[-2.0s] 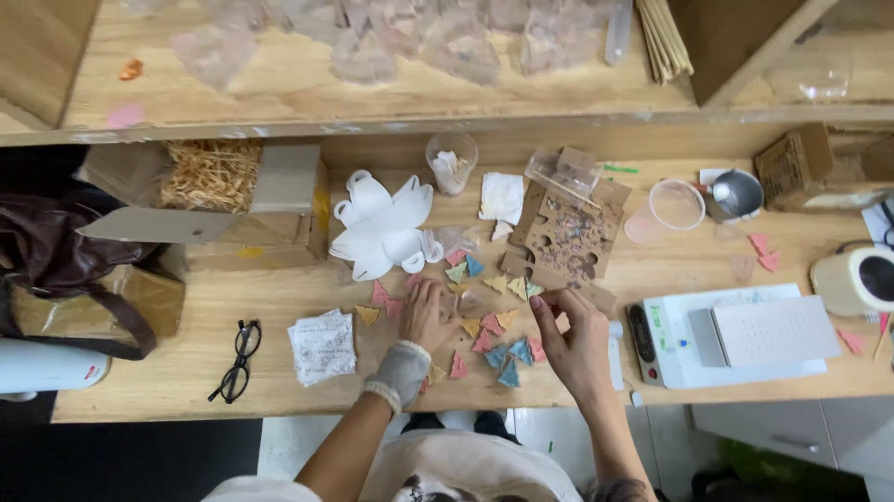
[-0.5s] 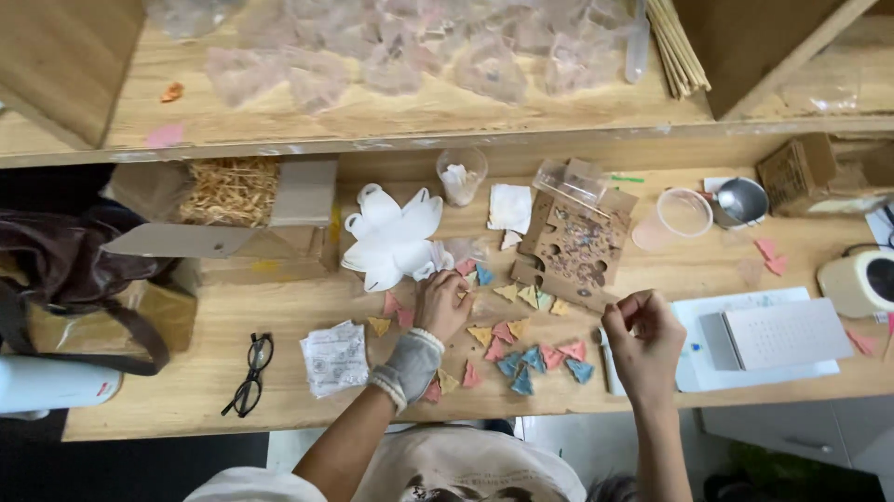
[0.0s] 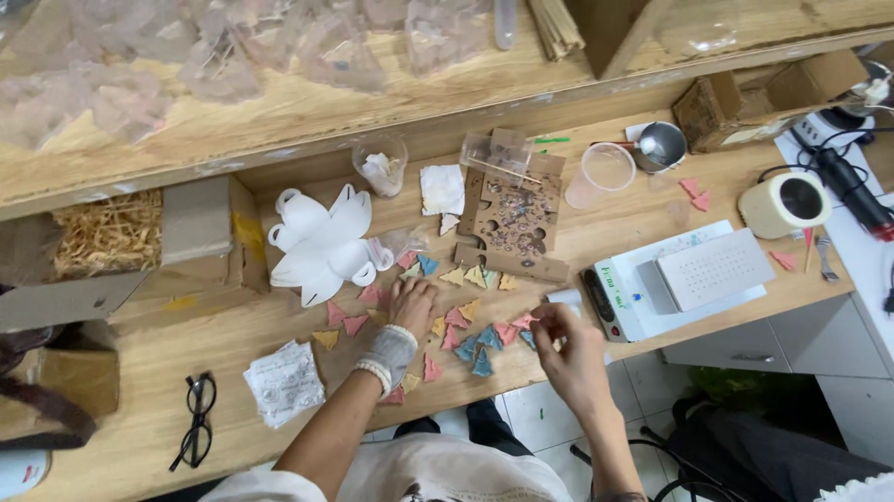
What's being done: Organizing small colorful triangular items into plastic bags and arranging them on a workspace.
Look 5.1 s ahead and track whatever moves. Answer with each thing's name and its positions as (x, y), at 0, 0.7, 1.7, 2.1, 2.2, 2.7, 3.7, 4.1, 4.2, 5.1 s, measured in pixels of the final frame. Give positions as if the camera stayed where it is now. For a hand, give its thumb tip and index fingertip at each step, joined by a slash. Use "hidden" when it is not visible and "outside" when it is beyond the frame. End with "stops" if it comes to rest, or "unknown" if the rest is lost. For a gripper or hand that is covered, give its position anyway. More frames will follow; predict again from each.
small clear plastic bag: hidden (498, 280) (343, 83) (334, 70) (334, 70) hidden hidden hidden hidden hidden
pink tree-shaped triangle: (784, 259) (784, 259) (784, 259) (784, 259) (784, 259) (784, 259) (665, 281) (617, 290) (617, 292) (613, 283)
pink tree-shaped triangle: (700, 201) (700, 201) (700, 201) (700, 201) (700, 201) (700, 201) (700, 201) (700, 201) (695, 200) (736, 170)
left hand: (434, 307)/(435, 291) (493, 297)/(491, 253) (343, 126)/(310, 74) (454, 315)/(441, 309) (474, 335)/(466, 328) (663, 293)/(649, 298) (745, 211)/(779, 208) (698, 232)/(740, 223) (695, 234)/(740, 225) (703, 232)/(728, 215)
right hand: (536, 322)/(538, 313) (532, 303)/(538, 275) (368, 117)/(363, 90) (539, 290)/(548, 300) (585, 306)/(590, 317) (805, 280)/(812, 274) (823, 230)/(835, 211) (734, 202)/(733, 187) (711, 201)/(708, 174) (750, 179)/(751, 163)

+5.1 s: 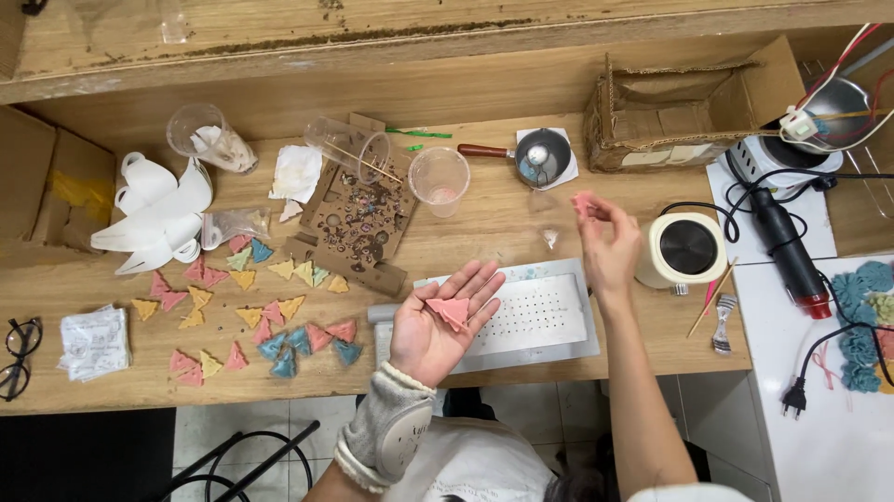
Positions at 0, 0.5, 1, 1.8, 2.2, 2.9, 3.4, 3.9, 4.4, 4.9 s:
pink tree-shaped triangle: (450, 311) (436, 311) (432, 298) (457, 311) (366, 328) (335, 336) (232, 360) (171, 397) (217, 341) (199, 340)
pink tree-shaped triangle: (584, 206) (449, 280) (447, 272) (473, 284) (369, 296) (329, 305) (215, 333) (139, 384) (176, 335) (152, 334)
pink tree-shaped triangle: hidden hidden hidden (495, 276) (394, 281) (352, 288) (238, 311) (157, 369) (198, 330) (170, 327)
small clear plastic bag: (549, 237) (549, 237) (549, 237) (549, 237) (549, 237) (549, 237) (464, 239) (335, 241) hidden hidden
left hand: (433, 278)/(477, 262) (404, 265)/(469, 255) (429, 266)/(461, 244) (422, 256)/(490, 262) (309, 282)/(379, 272) (267, 297)/(332, 279) (149, 339)/(215, 306) (79, 393)/(134, 369) (137, 324)/(166, 324) (118, 327)/(135, 324)
right hand: (576, 221)/(584, 202) (577, 224)/(577, 209) (577, 234)/(580, 218) (508, 299)/(469, 242) (530, 217)/(558, 188) (582, 214)/(589, 205) (568, 223)/(574, 213) (330, 253)/(330, 226) (128, 391)/(141, 364) (151, 338)/(153, 313)

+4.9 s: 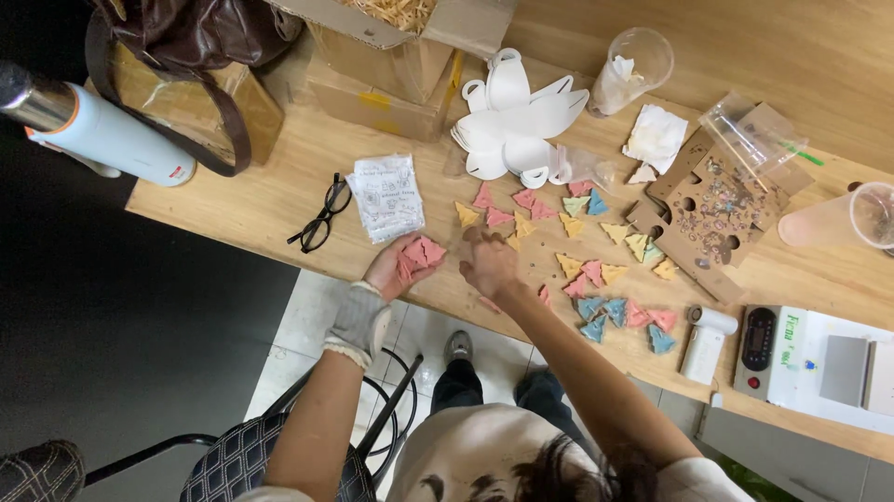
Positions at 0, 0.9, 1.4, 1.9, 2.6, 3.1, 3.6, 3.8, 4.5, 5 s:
pink tree-shaped triangle: (407, 265) (383, 308) (505, 304) (440, 317) (457, 308) (483, 317) (505, 293) (503, 289) (477, 296) (477, 296)
pink tree-shaped triangle: (418, 252) (391, 286) (528, 286) (454, 299) (472, 293) hidden hidden hidden hidden (452, 302)
pink tree-shaped triangle: (432, 251) (405, 275) (540, 282) (491, 243) stops
small clear plastic bag: hidden (406, 254) (430, 266) stops
left hand: (410, 238)/(425, 239) (369, 278)/(397, 263) (515, 269)/(543, 270) (441, 287)/(464, 285) (459, 277)/(483, 281) (499, 290)/(514, 295) (506, 309)/(509, 274) (498, 299)/(502, 262) (477, 270)/(478, 239) (456, 314)/(461, 293)
right hand: (462, 267)/(468, 239) (431, 278)/(432, 243) (554, 289)/(555, 274) (511, 315)/(511, 320) (513, 296)/(523, 282) (523, 313)/(527, 298) (533, 289)/(537, 288) (529, 294)/(530, 286) (496, 312)/(507, 281) (496, 275)/(502, 247)

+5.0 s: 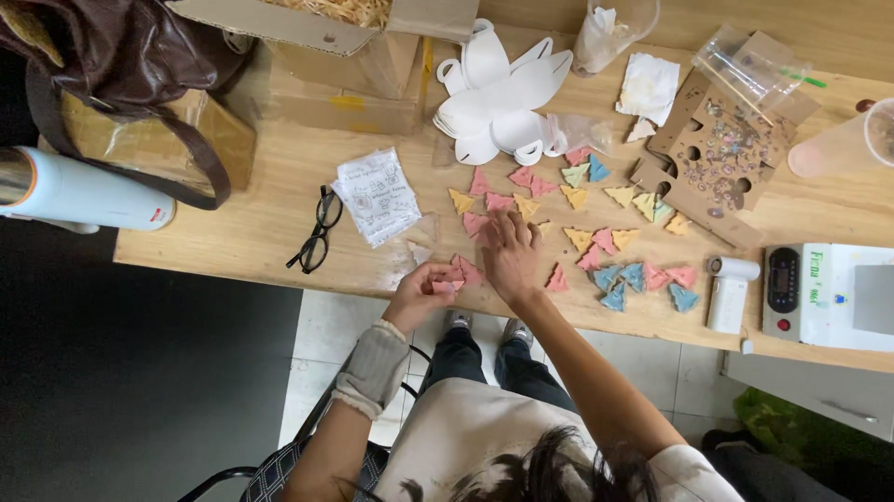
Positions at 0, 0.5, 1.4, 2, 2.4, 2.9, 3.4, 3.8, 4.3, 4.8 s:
pink tree-shaped triangle: (446, 286) (452, 262) hidden hidden hidden hidden hidden hidden (455, 267) (455, 267)
pink tree-shaped triangle: (472, 223) (472, 223) (472, 223) (472, 223) (474, 228) (477, 235) (483, 244) stops
green tree-shaped triangle: hidden hidden hidden hidden hidden hidden hidden hidden (484, 202) (462, 184)
left hand: (451, 298)/(454, 276) (451, 263)/(449, 254) (474, 288)/(457, 256) (472, 286)/(459, 252) (491, 289)/(473, 246) (482, 289)/(475, 251) (481, 286)/(472, 245) (507, 218)/(510, 198) (484, 194)/(480, 192) (451, 167)/(452, 160)
right hand: (486, 251)/(488, 223) (491, 266)/(489, 255) (496, 238)/(488, 231) (495, 256)/(482, 250) (472, 227)/(462, 207) (481, 228)/(472, 213) (500, 250)/(491, 234) (537, 265)/(529, 257) (536, 272)/(529, 265) (533, 277)/(527, 270)

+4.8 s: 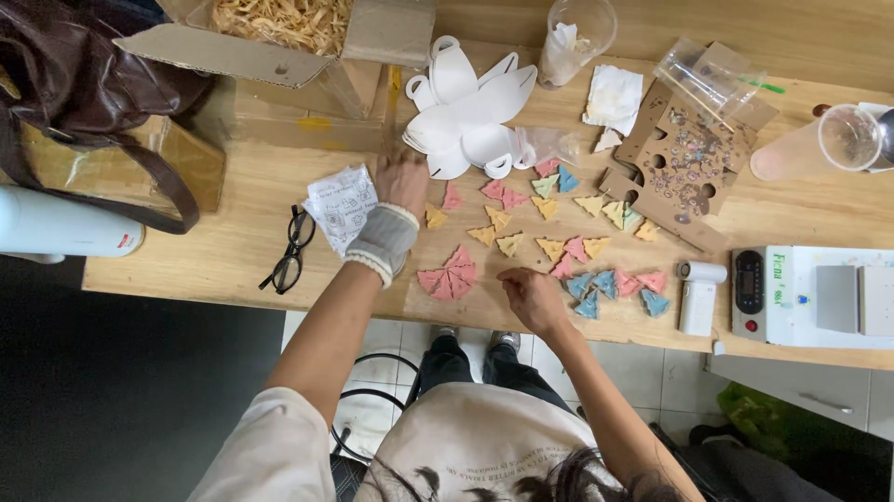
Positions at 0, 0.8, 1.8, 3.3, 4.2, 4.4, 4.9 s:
green tree-shaped triangle: (431, 197) (394, 170) stops
pink tree-shaped triangle: (451, 198) hidden hidden (442, 255) (433, 249) stops
pink tree-shaped triangle: (493, 190) (493, 190) (493, 190) (421, 264) (410, 257) (417, 264) hidden
left hand: (420, 181)/(422, 173) (446, 225)/(451, 214) (437, 270)/(452, 247) (415, 261)/(420, 251) (402, 266)/(409, 249) (404, 271)/(414, 246) (497, 216)/(505, 198)
right hand: (507, 286)/(501, 278) (510, 291)/(505, 285) (475, 304)/(481, 262) (454, 298)/(439, 273) (477, 293)/(470, 270) (472, 293)/(466, 267) (492, 297)/(487, 279)

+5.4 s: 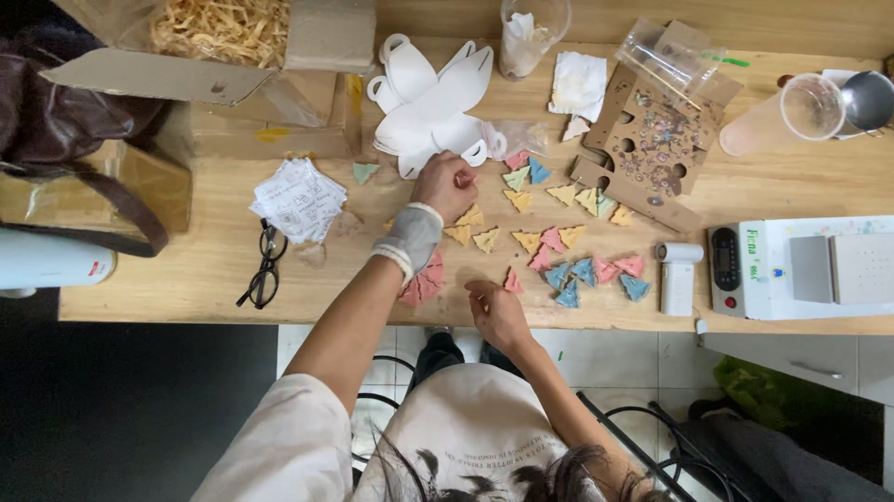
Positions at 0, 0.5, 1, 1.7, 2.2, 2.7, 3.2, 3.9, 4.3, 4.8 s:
pink tree-shaped triangle: (400, 300) (400, 300) (400, 300) (417, 298) (388, 293) (365, 289) stops
pink tree-shaped triangle: (464, 179) (410, 264) (413, 261) hidden hidden (352, 248) stops
pink tree-shaped triangle: (513, 280) (513, 280) (513, 280) (513, 280) (471, 289) (432, 298) (416, 277) stops
pink tree-shaped triangle: (541, 258) (541, 258) (541, 258) (541, 258) (541, 258) (541, 258) (541, 258) hidden hidden (354, 308)
left hand: (467, 190)/(463, 186) (411, 261)/(413, 251) (404, 274)/(426, 250) (410, 268)/(425, 245) (435, 294)/(442, 267) (434, 307)/(431, 271) (485, 289)/(502, 269) (497, 300)/(501, 290) (487, 300)/(487, 293) (367, 308)/(354, 300)
right hand: (475, 302)/(468, 290) (440, 294)/(419, 259) (469, 303)/(465, 281) (437, 311)/(442, 270) (495, 294)/(500, 282) (496, 285)/(499, 264) (580, 309)/(573, 276) (552, 261)/(541, 235) (542, 255)/(542, 231) (412, 250)/(409, 226)

